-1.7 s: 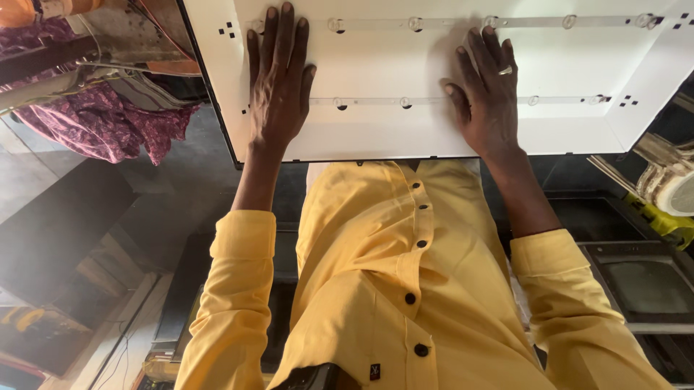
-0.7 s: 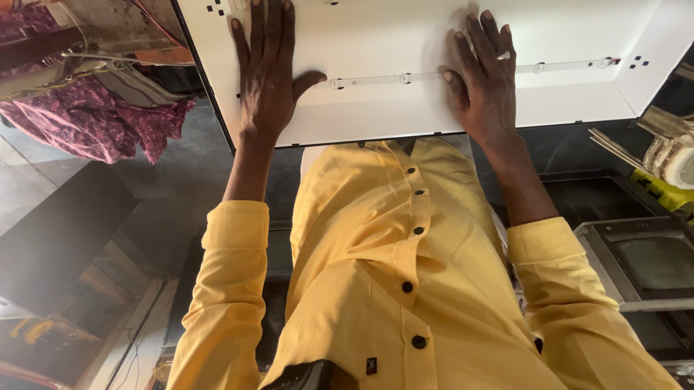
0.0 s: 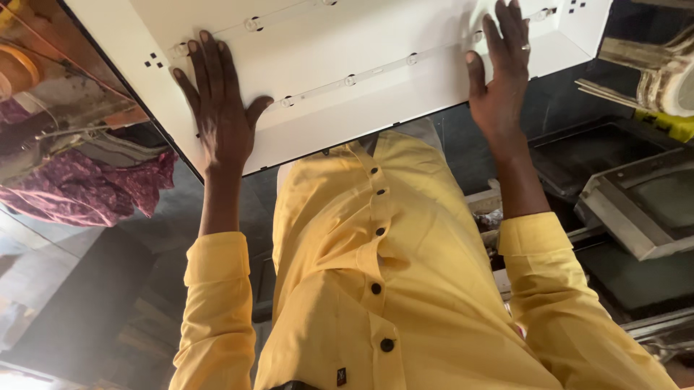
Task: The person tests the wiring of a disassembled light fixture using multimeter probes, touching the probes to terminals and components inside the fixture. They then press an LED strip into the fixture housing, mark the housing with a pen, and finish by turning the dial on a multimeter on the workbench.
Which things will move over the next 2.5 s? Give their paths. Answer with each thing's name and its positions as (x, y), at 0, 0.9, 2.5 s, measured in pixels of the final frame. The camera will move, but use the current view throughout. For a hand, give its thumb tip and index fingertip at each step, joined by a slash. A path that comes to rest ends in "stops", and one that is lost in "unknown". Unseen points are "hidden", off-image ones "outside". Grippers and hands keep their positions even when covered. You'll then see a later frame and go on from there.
left hand: (273, 100)/(217, 47) (275, 74)/(226, 13) (468, 102)/(474, 62)
right hand: (468, 52)/(484, 16) (528, 98)/(530, 93) outside

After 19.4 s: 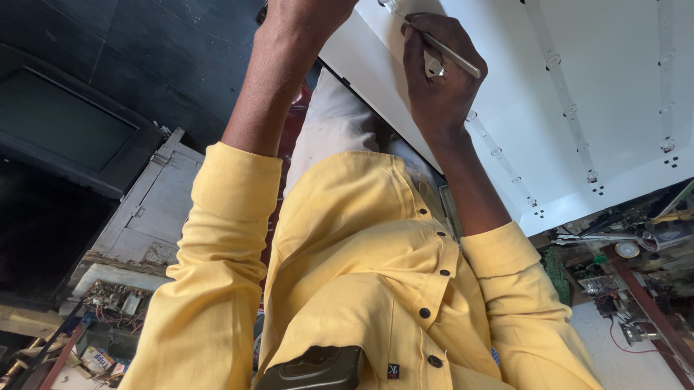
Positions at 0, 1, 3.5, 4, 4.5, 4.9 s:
slim metal pen-like tool: (445, 50) (449, 40) (533, 75) (495, 170) (476, 163) (475, 164)
right hand: (414, 28)/(413, 21) (412, 21)/(415, 17) (486, 63)/(492, 52) (473, 149)/(483, 147) (462, 142)/(466, 139) (461, 143)/(466, 141)

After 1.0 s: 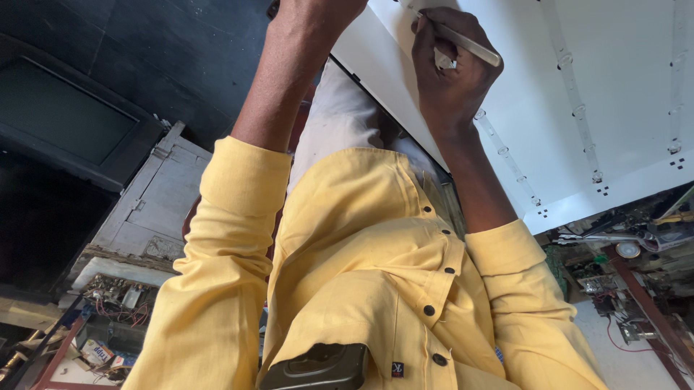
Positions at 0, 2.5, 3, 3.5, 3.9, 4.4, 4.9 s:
slim metal pen-like tool: (461, 40) (545, 76) (500, 170) (482, 163) stops
right hand: (424, 20)/(427, 16) (497, 64)/(504, 53) (479, 149)/(489, 147) (468, 142)/(472, 138) stops

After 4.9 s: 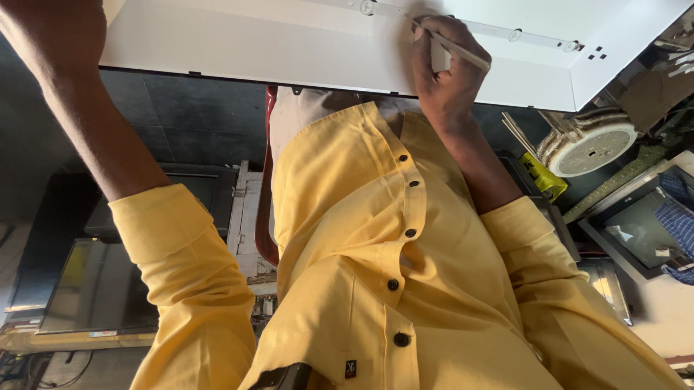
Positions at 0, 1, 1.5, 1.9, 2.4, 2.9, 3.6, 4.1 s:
slim metal pen-like tool: (452, 46) (452, 49) (448, 49) (439, 59) (436, 58) outside outside outside
left hand: (65, 2)/(73, 5) outside outside outside outside outside outside outside
right hand: (420, 32)/(423, 27) (420, 33)/(424, 26) (418, 33)/(419, 29) (413, 37)/(415, 31) (413, 38)/(414, 33) outside outside outside

